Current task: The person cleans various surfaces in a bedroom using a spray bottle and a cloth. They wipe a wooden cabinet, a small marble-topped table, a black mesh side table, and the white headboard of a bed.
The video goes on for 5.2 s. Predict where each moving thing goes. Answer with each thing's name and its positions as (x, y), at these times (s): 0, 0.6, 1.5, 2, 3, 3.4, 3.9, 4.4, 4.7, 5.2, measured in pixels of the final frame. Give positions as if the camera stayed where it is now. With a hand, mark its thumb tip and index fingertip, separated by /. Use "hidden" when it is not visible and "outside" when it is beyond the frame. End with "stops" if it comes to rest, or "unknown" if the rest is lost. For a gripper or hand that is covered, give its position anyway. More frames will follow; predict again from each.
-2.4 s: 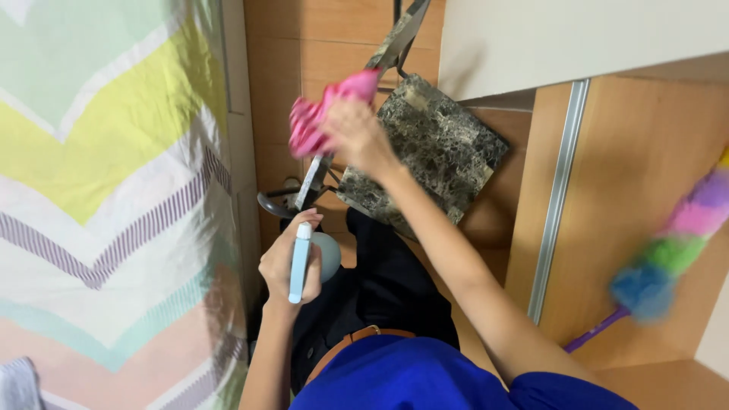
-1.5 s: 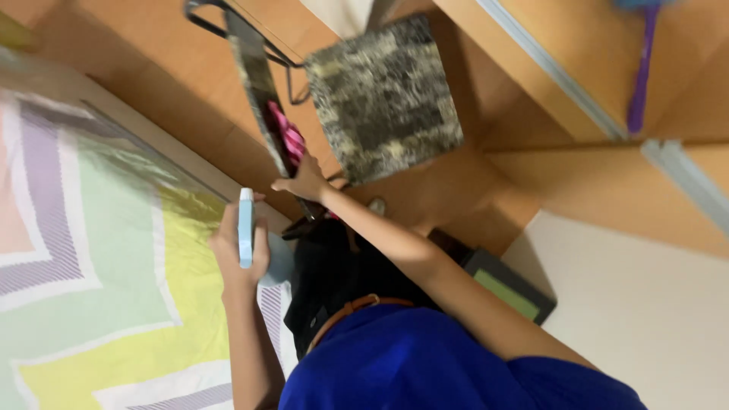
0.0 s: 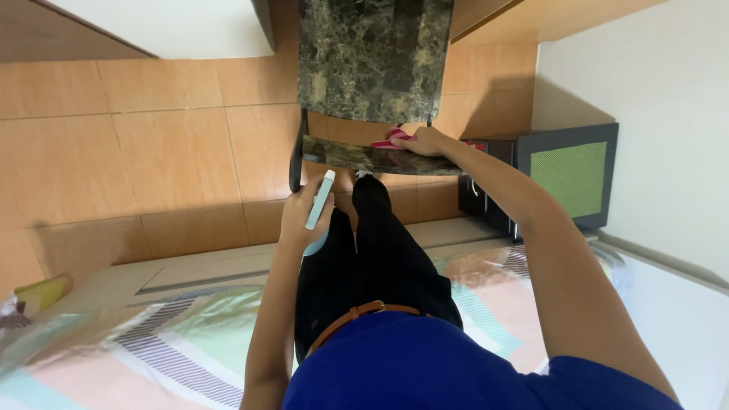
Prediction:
light blue spray bottle: (318, 216) (362, 153) (373, 97) (357, 108) (330, 75) (375, 89) (401, 90) (397, 88) (399, 78) (380, 103)
pink striped cloth: (394, 139) (425, 81) outside (395, 33) (424, 37) (421, 71) (397, 143) (414, 124) (418, 118) (437, 37)
marble-patterned chair with black metal frame: (374, 91) (392, 44) (419, 11) stops
left hand: (330, 196)/(326, 178) (379, 139)/(373, 120) (393, 87)/(394, 66) (368, 111)/(379, 83) (334, 58)/(349, 45) (389, 76)/(402, 63) (418, 75)/(426, 63) (410, 77)/(418, 59) (415, 64)/(421, 49) (391, 90)/(394, 71)
right hand: (393, 142)/(417, 150) (425, 87)/(451, 91) outside (379, 59)/(390, 27) (411, 42)/(404, 25) (426, 85)/(421, 69) (414, 151)/(409, 138) (432, 135)/(425, 121) (439, 125)/(429, 112) (436, 27)/(435, 24)

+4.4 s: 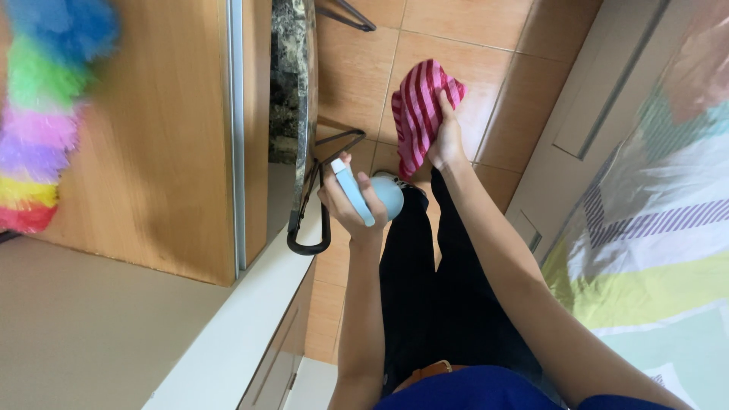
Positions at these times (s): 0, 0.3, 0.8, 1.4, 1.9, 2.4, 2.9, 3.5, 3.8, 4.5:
light blue spray bottle: (367, 196) (357, 189) (374, 234) (371, 235) (368, 241) (362, 261) (366, 303) (335, 336) (324, 322) (351, 237)
pink striped cloth: (421, 109) (415, 103) (330, 77) (330, 134) (309, 5) (317, 51) (309, 175) (303, 214) (331, 139) outside
left hand: (359, 175)/(343, 159) (347, 165)/(333, 151) (366, 217)/(348, 200) (361, 223)/(344, 208) (362, 228)/(343, 214) (354, 246)/(333, 232) (361, 285)/(337, 270) (330, 317)/(304, 305) (321, 304)/(295, 288) (344, 214)/(317, 189)
right hand: (443, 91)/(423, 87) (434, 81)/(414, 79) (318, 90)/(316, 70) (333, 119)/(315, 122) (298, 23)/(294, 21) (333, 104)/(322, 101) (301, 226)/(299, 212) (320, 250)/(296, 249) (356, 171)/(342, 158) (308, 16)/outside

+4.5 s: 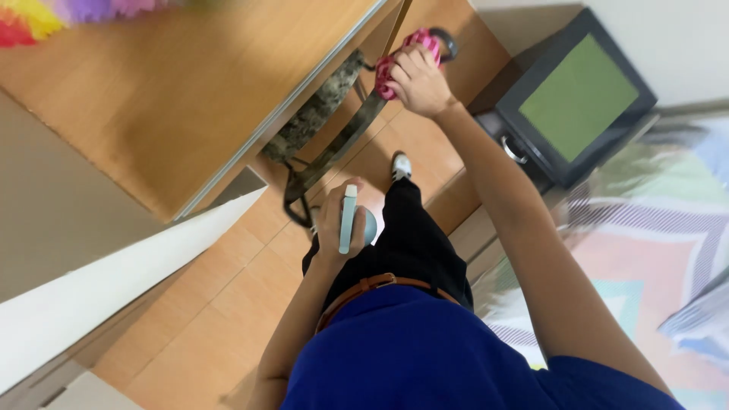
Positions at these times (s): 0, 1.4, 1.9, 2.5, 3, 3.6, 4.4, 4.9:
light blue spray bottle: (354, 222) (452, 149) (476, 138) (475, 138) (481, 139) (479, 135) (467, 161) (459, 191)
pink striped cloth: (406, 61) (441, 55) (423, 65) (416, 75) (422, 65) (407, 78) (412, 11) (385, 76)
left hand: (358, 205)/(354, 180) (451, 136)/(439, 113) (463, 126)/(448, 110) (463, 126)/(448, 117) (465, 127)/(451, 119) (464, 122)/(451, 110) (454, 146)/(441, 146) (448, 181)/(432, 180)
right hand: (388, 83)/(397, 72) (394, 32)/(399, 33) (420, 37)/(422, 48) (432, 27)/(409, 54) (428, 30)/(410, 39) (409, 25)/(394, 46) outside (360, 124)/(358, 103)

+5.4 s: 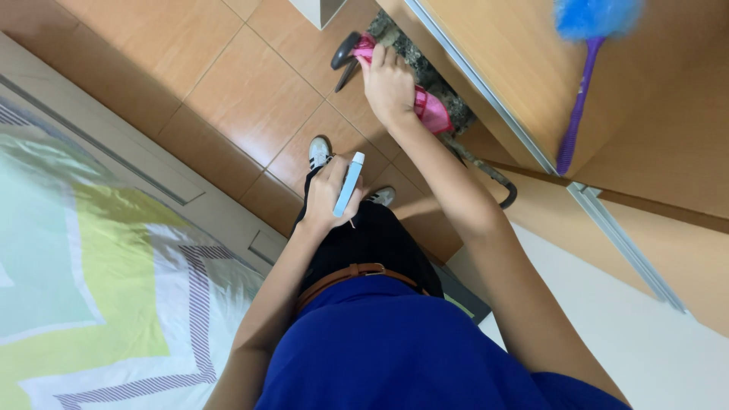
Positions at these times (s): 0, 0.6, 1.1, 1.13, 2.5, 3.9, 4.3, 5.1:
light blue spray bottle: (346, 191) (332, 155) (332, 149) (332, 151) (324, 164) (374, 240) (397, 208) (435, 287)
pink striped cloth: (410, 93) (461, 162) (374, 83) (375, 85) (460, 151) (477, 189) (410, 196) (342, 290)
left hand: (357, 183)/(353, 170) (345, 144)/(347, 124) (345, 138)/(350, 122) (345, 137)/(349, 121) (337, 159)/(341, 138) (399, 231)/(413, 226) (417, 205)/(435, 202) (436, 293)/(441, 297)
right hand: (361, 58)/(383, 59) (449, 132)/(453, 139) (373, 33)/(374, 68) (371, 30)/(370, 56) (449, 141)/(459, 133) (489, 185)/(493, 177) (401, 193)/(416, 189) (362, 302)/(351, 304)

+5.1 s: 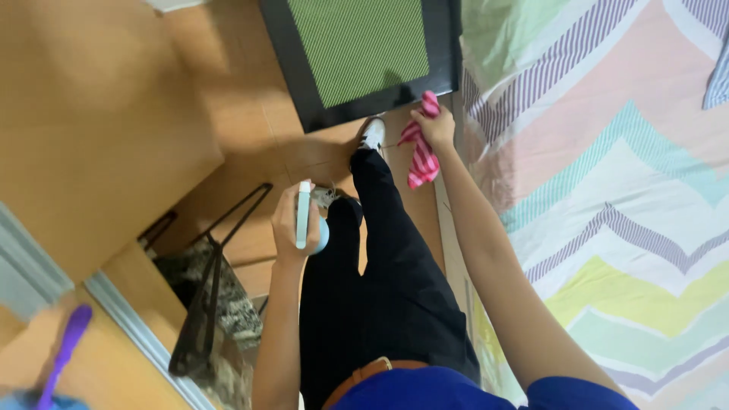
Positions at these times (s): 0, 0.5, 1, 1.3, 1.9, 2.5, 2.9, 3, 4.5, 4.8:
light blue spray bottle: (309, 223) (314, 146) (304, 125) (303, 121) (298, 112) (350, 103) (382, 95) (386, 92) (316, 156) (325, 167)
pink striped cloth: (421, 146) (399, 98) (403, 102) (421, 114) (344, 86) (410, 150) (408, 163) (410, 164) (409, 157) (410, 168)
left hand: (311, 203)/(307, 186) (315, 124)/(314, 112) (313, 104)/(313, 92) (313, 102)/(314, 90) (305, 95)/(304, 83) (366, 90)/(365, 82) (405, 77)/(400, 69) (410, 72)/(406, 67) (322, 143)/(316, 133) (335, 156)/(330, 139)
right hand: (413, 111)/(428, 109) (397, 76)/(424, 70) (418, 74)/(427, 80) (445, 102)/(458, 108) (327, 105)/(332, 70) (408, 154)/(422, 146) (406, 169)/(407, 172) (408, 169)/(410, 170) (410, 160)/(411, 161) (412, 169)/(412, 168)

